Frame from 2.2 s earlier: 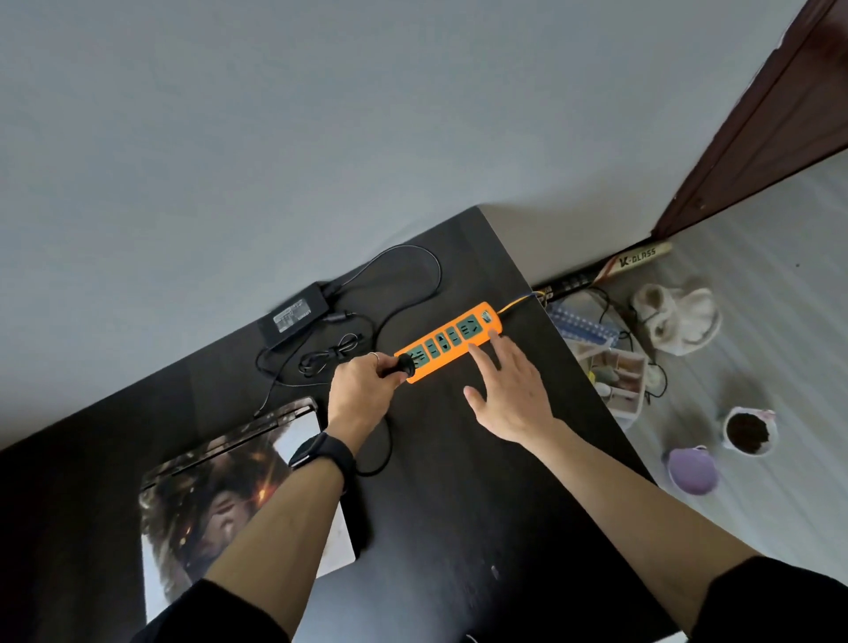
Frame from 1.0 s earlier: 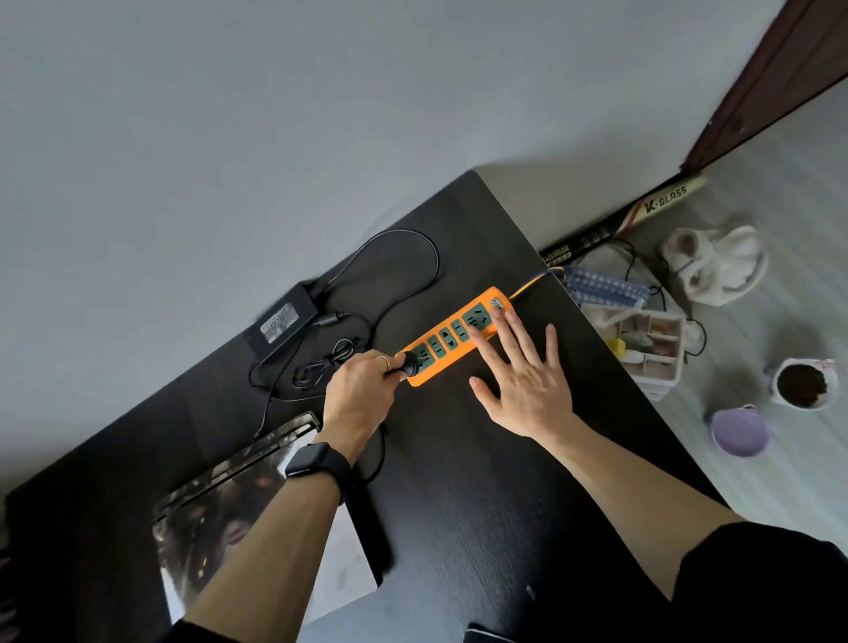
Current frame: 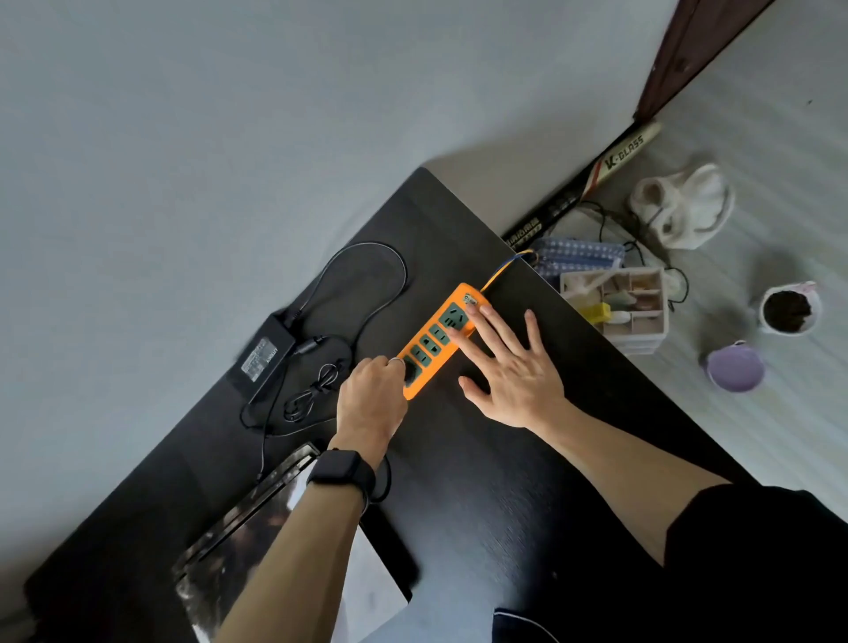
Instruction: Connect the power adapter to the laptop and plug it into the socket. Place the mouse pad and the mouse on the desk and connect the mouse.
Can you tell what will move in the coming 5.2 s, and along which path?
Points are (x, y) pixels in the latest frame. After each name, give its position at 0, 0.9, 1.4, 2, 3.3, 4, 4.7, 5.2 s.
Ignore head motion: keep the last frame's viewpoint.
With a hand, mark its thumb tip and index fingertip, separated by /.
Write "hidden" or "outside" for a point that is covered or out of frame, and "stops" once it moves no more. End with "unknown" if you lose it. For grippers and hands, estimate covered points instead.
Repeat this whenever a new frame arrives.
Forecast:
black power adapter plug: (403, 373) (404, 364) (404, 354) hidden (345, 450) stops
left hand: (396, 378)/(396, 368) (407, 371)/(408, 360) (398, 360)/(399, 350) (389, 326)/(389, 310) outside outside outside outside
right hand: (465, 377)/(458, 322) (465, 376)/(458, 321) (459, 364)/(455, 309) (446, 331)/(448, 275) outside outside outside outside

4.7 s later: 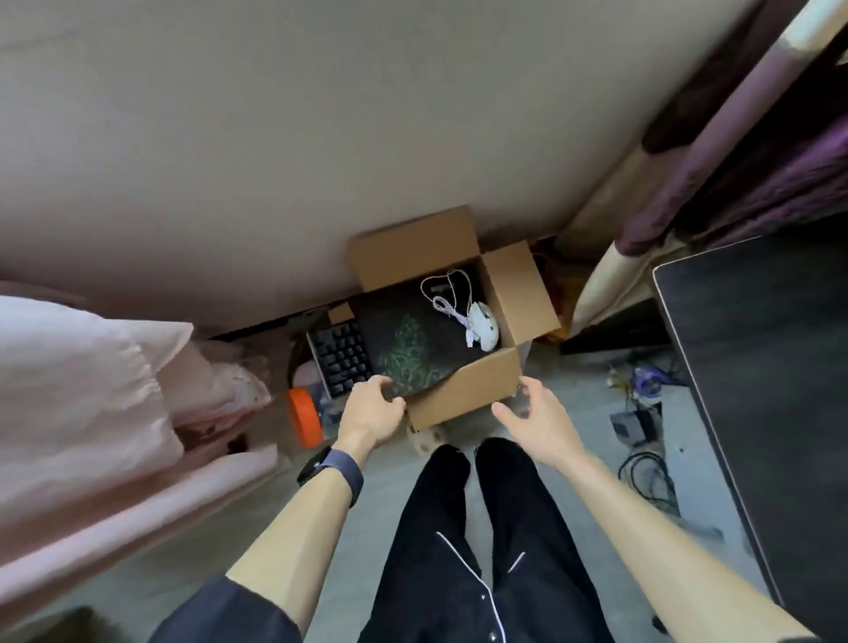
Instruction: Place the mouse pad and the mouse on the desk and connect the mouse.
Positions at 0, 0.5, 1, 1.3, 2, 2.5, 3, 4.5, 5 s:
black and green mouse pad: (417, 331) (417, 331) (420, 339) (419, 338) (429, 327) (474, 300) (827, 495) outside outside
white wired mouse: (482, 326) (482, 321) (477, 325) (468, 338) (510, 360) (569, 390) outside outside outside
left hand: (399, 398)/(391, 381) (382, 337)/(361, 324) (386, 345)/(382, 346) (386, 347)/(377, 345) (411, 331)/(398, 321) (499, 294)/(488, 296) outside outside outside
right hand: (495, 402)/(520, 376) (457, 331)/(489, 317) (447, 326)/(477, 311) (445, 327)/(467, 312) (476, 324)/(478, 331) (625, 345)/(615, 358) outside outside outside

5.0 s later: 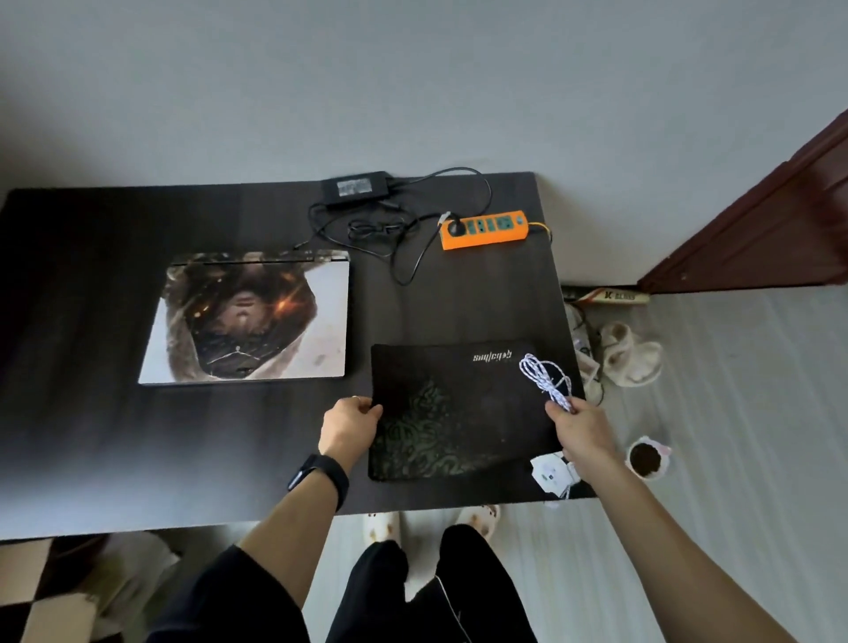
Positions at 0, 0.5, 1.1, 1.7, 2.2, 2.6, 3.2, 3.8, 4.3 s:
white wired mouse: (555, 473) (565, 493) (582, 497) (455, 479) (367, 471) (451, 426) (445, 412) (462, 421) (461, 422)
left hand: (379, 406)/(370, 402) (381, 413)/(372, 410) (387, 431)/(386, 422) (476, 508)/(444, 454) (384, 447)/(383, 458) (456, 396)/(445, 411) (445, 396)/(420, 403) (470, 405)/(438, 394) (470, 354)/(459, 349)
right hand: (548, 400)/(546, 410) (550, 427)/(552, 435) (560, 437)/(562, 448) (472, 413)/(455, 416) (529, 344)/(515, 348) (505, 398)/(525, 404) (512, 432)/(529, 428) (530, 359)/(537, 356) (469, 355)/(464, 354)

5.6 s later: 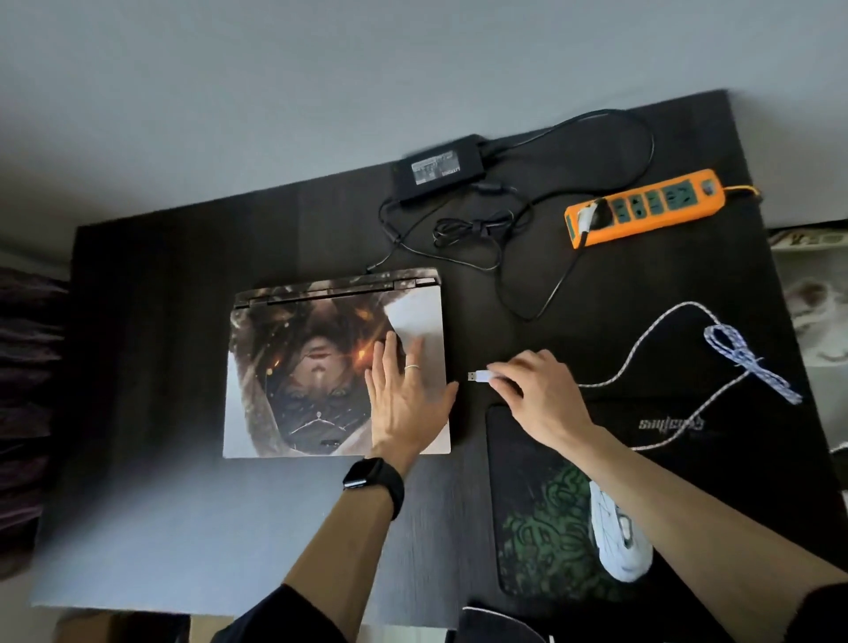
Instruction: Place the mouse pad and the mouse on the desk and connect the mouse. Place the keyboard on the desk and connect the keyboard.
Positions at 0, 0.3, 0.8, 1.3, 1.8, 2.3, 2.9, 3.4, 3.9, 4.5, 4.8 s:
left hand: (453, 385)/(415, 337) (450, 384)/(419, 340) (452, 368)/(424, 340) (451, 371)/(424, 337) (451, 375)/(423, 338) (449, 375)/(423, 334) (425, 373)/(420, 334) (425, 373)/(423, 337) (427, 378)/(424, 343) (415, 583)/(419, 527) outside
right hand: (496, 379)/(493, 367) (497, 374)/(494, 363) (483, 360)/(479, 351) (478, 361)/(474, 352) (475, 364)/(471, 356) (470, 363)/(467, 354) (469, 365)/(471, 359) (469, 364)/(466, 356) (492, 392)/(488, 359) (499, 582)/(485, 561) outside

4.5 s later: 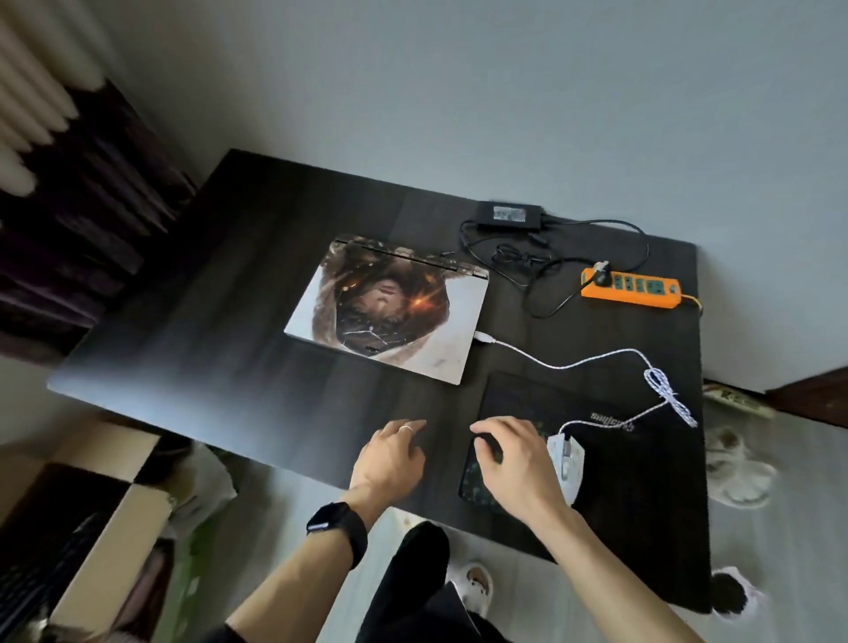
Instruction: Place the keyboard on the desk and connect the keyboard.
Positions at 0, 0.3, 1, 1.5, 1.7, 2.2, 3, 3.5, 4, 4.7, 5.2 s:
black wired keyboard: (33, 583) (33, 583) (33, 583) (33, 583) (33, 583) (15, 592) outside outside (48, 370) (285, 432) (289, 412)
left hand: (412, 447)/(423, 418) (353, 524)/(357, 481) outside outside outside outside outside outside outside (167, 387)/(184, 393) (201, 370)/(213, 373)
right hand: (482, 443)/(474, 431) (411, 512)/(398, 507) outside outside outside outside/(33, 588) outside outside/(6, 505) (166, 333)/(170, 367) (359, 478)/(368, 499) (420, 423)/(428, 444)

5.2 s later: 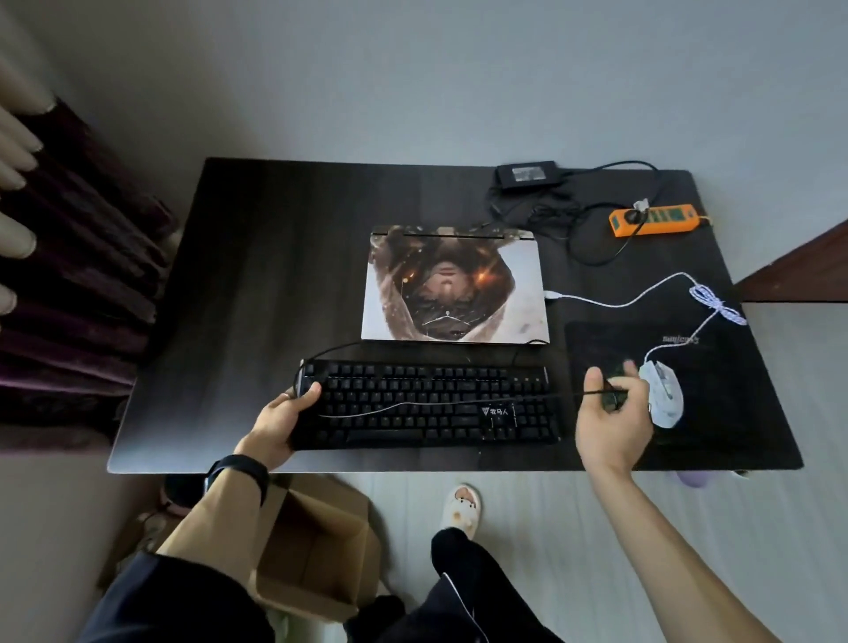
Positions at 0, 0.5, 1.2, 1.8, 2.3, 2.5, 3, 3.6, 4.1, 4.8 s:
black wired keyboard: (424, 404) (450, 394) (459, 396) (469, 402) (424, 396) (401, 397) (371, 384) (362, 351) stops
left hand: (322, 388)/(327, 390) (352, 396)/(308, 386) (486, 449)/(516, 369) (499, 421)/(504, 379) (364, 392)/(374, 440) (338, 400)/(323, 403) (324, 399)/(324, 435) (230, 264)/(267, 277) (211, 283)/(235, 310) (288, 219)/(295, 216)
right hand: (592, 373)/(605, 389) (588, 407)/(599, 412) (622, 391)/(625, 382) (579, 359)/(582, 344) (381, 257)/(375, 249) (334, 227)/(318, 219) (317, 213)/(312, 204) (284, 181)/(281, 173) (287, 204)/(279, 188) (293, 206)/(283, 215)

